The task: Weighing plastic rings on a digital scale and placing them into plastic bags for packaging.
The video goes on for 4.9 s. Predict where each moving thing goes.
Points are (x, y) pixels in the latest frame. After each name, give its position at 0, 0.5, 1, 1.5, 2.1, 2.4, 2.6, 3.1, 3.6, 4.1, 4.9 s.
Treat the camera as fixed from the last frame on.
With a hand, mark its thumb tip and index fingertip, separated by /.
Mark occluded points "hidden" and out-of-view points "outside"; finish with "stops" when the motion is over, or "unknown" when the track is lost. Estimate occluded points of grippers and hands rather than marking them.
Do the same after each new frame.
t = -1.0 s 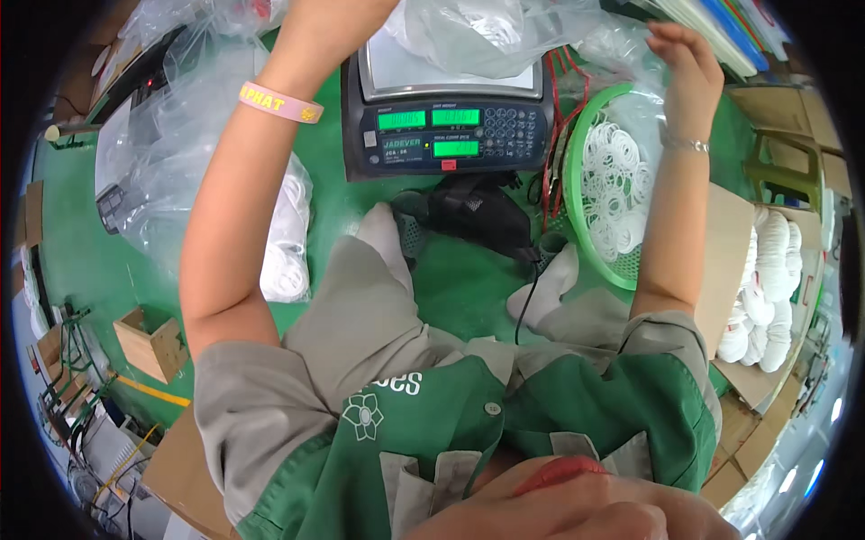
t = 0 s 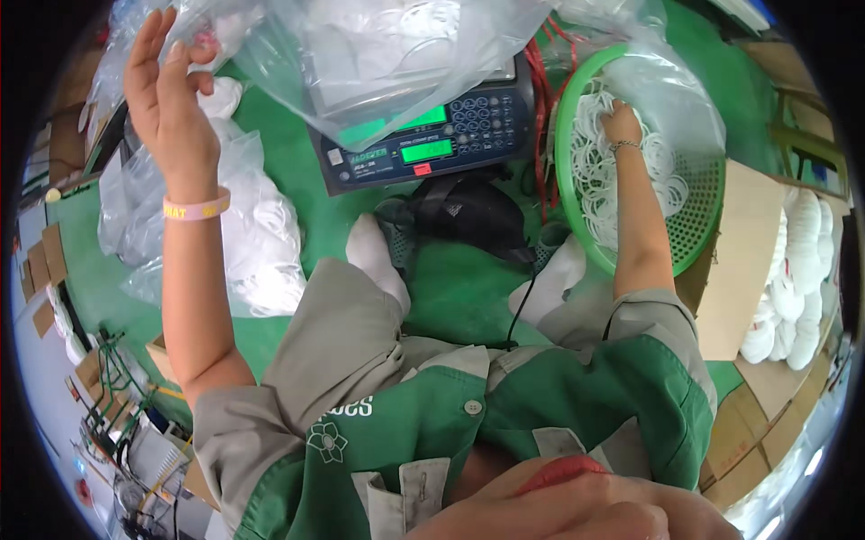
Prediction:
bunch of white plastic rings: (608, 111) (673, 125) outside (366, 42) hidden hidden hidden hidden hidden hidden hidden
bunch of white plastic rings: hidden hidden hidden hidden (620, 126) (622, 128) (621, 148) (646, 46) hidden hidden hidden
bunch of white plastic rings: hidden hidden hidden hidden hidden hidden hidden hidden hidden (599, 136) (648, 122)
left hand: (177, 40)/(170, 7) (189, 51)/(167, 10) (327, 19)/outside (306, 17)/outside unknown
right hand: (607, 118)/(619, 104) (671, 132)/(667, 126) outside outside (581, 148)/(594, 106) (603, 137)/(621, 123) (628, 140)/(631, 139) (633, 27)/(619, 28) outside (591, 162)/(592, 137) (664, 125)/(656, 118)

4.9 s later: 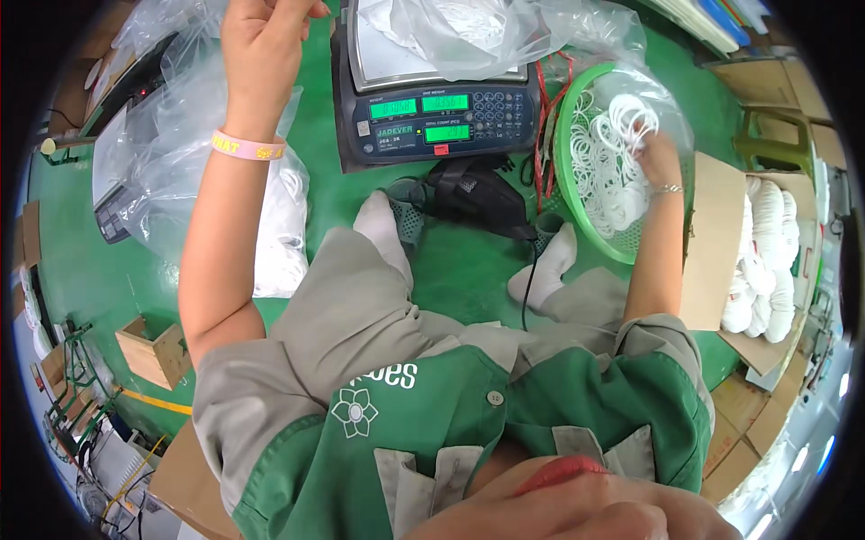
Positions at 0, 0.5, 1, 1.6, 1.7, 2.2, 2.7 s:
bunch of white plastic rings: (627, 121) outside hidden hidden hidden hidden hidden
bunch of white plastic rings: hidden hidden hidden (599, 172) (598, 179) (617, 196) (605, 16)
right hand: (640, 123)/(634, 119) outside (622, 90)/(619, 90) (579, 191)/(602, 173) (585, 191)/(599, 178) (614, 189)/(617, 181) outside

